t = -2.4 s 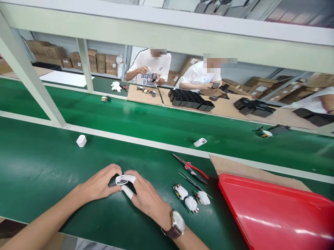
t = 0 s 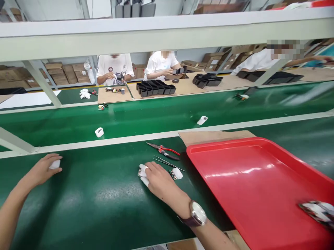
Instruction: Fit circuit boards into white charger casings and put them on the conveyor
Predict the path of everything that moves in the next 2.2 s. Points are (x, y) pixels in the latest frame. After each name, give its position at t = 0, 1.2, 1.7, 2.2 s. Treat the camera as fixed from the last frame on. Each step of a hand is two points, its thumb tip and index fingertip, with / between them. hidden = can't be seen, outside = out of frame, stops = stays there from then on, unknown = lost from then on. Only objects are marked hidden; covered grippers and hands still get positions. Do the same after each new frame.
white charger casing: (54, 165) (95, 184) stops
circuit board with white pad: (142, 171) (101, 183) (102, 186) hidden
left hand: (67, 164)/(65, 157) (101, 189)/(102, 168) (102, 191)/(103, 169) (100, 189)/(103, 183)
right hand: (145, 175)/(142, 175) (110, 186)/(100, 179) (106, 190)/(97, 182) (109, 186)/(99, 179)

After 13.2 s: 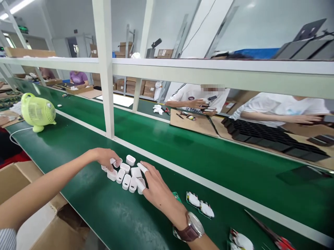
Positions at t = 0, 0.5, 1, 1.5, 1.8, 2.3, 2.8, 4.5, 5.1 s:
white charger casing: hidden (111, 164) (121, 164) (131, 151) (241, 234) outside (223, 234) outside (204, 222)
circuit board with white pad: (176, 197) (180, 201) (185, 205) (190, 210) (207, 244) (210, 246) outside (207, 244) (183, 228)
left hand: (112, 170)/(116, 167) (110, 156)/(111, 151) (115, 166)/(118, 156) (114, 147)/(113, 144) (155, 209)/(159, 201) (178, 234)/(188, 225) (178, 235)/(186, 215) (178, 227)/(182, 210) (174, 229)/(185, 211)
right hand: (146, 182)/(138, 170) (140, 166)/(130, 159) (162, 190)/(156, 180) (202, 225)/(192, 200) outside/(212, 238) outside/(222, 246) outside/(221, 245) outside/(224, 246) outside

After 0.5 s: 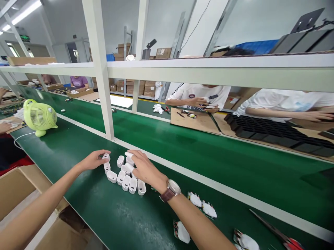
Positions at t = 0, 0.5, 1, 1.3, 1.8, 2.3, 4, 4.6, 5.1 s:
bunch of white charger casings: (109, 169) (117, 169) stops
white charger casing: (107, 167) (114, 166) (121, 152) (202, 224) (219, 248) (208, 233) (227, 244) (193, 223) (193, 221)
circuit board with white pad: (180, 203) (185, 207) (191, 212) (209, 247) (214, 249) outside (208, 247) (184, 230) (179, 228)
left hand: (110, 158)/(111, 153) (115, 168)/(118, 158) (113, 149)/(112, 146) (153, 211)/(158, 202) (179, 237)/(189, 228) (179, 238)/(187, 217) (179, 230)/(182, 212) (175, 231)/(185, 213) (173, 231)/(184, 210)
right hand: (140, 168)/(129, 160) (162, 192)/(156, 182) (202, 227)/(192, 202) outside/(214, 241) outside/(226, 249) outside/(225, 248) outside/(225, 249) outside (194, 242)/(184, 225)

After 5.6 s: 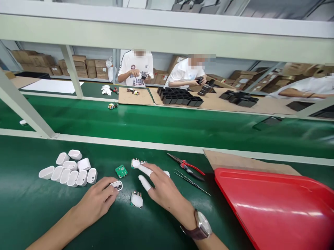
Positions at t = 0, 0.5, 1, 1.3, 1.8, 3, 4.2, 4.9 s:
white charger casing: (116, 185) (126, 139) (198, 140) stops
circuit board with white pad: (137, 200) (139, 198) (139, 188) (141, 185) (140, 184) (119, 194) (118, 191) hidden
circuit board with white pad: (121, 171) (121, 171) (121, 171) (121, 171) (121, 171) (121, 171) (121, 171) (129, 185)
white charger casing: (92, 176) (92, 176) (92, 176) (92, 176) (93, 177) (114, 196) (115, 190) (125, 128)
left hand: (115, 190)/(118, 194) (118, 141)/(114, 144) (119, 141)/(117, 135) (125, 160)/(132, 153) (93, 183)/(91, 183) (121, 202)/(122, 188) (114, 197)/(117, 199) (117, 133)/(114, 129)
right hand: (144, 178)/(137, 167) (140, 205)/(140, 197) (140, 194)/(140, 193) (145, 188)/(138, 185) (146, 190)/(139, 186) (130, 203)/(123, 192) (139, 185)/(128, 175) (136, 191)/(131, 187)

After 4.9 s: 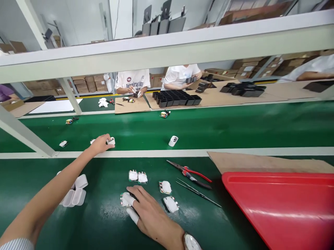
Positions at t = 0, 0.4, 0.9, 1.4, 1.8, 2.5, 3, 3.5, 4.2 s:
circuit board with white pad: (126, 199) (128, 197) (126, 199) (127, 206) (116, 213) (117, 212) (114, 210) (114, 211) hidden
white charger casing: (111, 142) (114, 149) stops
white charger casing: (79, 197) (79, 197) (78, 196) (112, 203) (115, 211) (114, 212) (114, 209) (112, 211) (106, 139)
circuit board with white pad: (93, 142) (102, 151) (114, 179) (114, 179) (114, 179) (114, 179) (114, 179) (114, 179) (119, 199)
circuit board with white pad: (63, 144) (63, 144) (63, 144) (63, 144) (63, 144) (63, 144) (63, 144) (63, 144) (124, 141)
left hand: (112, 144)/(109, 141) (104, 157)/(106, 153) (76, 203)/(75, 199) (114, 222)/(115, 191) (118, 217)/(116, 205) (115, 216)/(117, 206) (113, 217)/(115, 204) (110, 217)/(110, 225) (125, 143)/(125, 139)
right hand: (133, 206)/(128, 202) (136, 203)/(131, 203) (133, 202)/(126, 197) (135, 211)/(125, 199) (126, 219)/(116, 209) (128, 223)/(122, 223) (123, 218)/(115, 213) (130, 194)/(123, 184) (125, 216)/(123, 202)

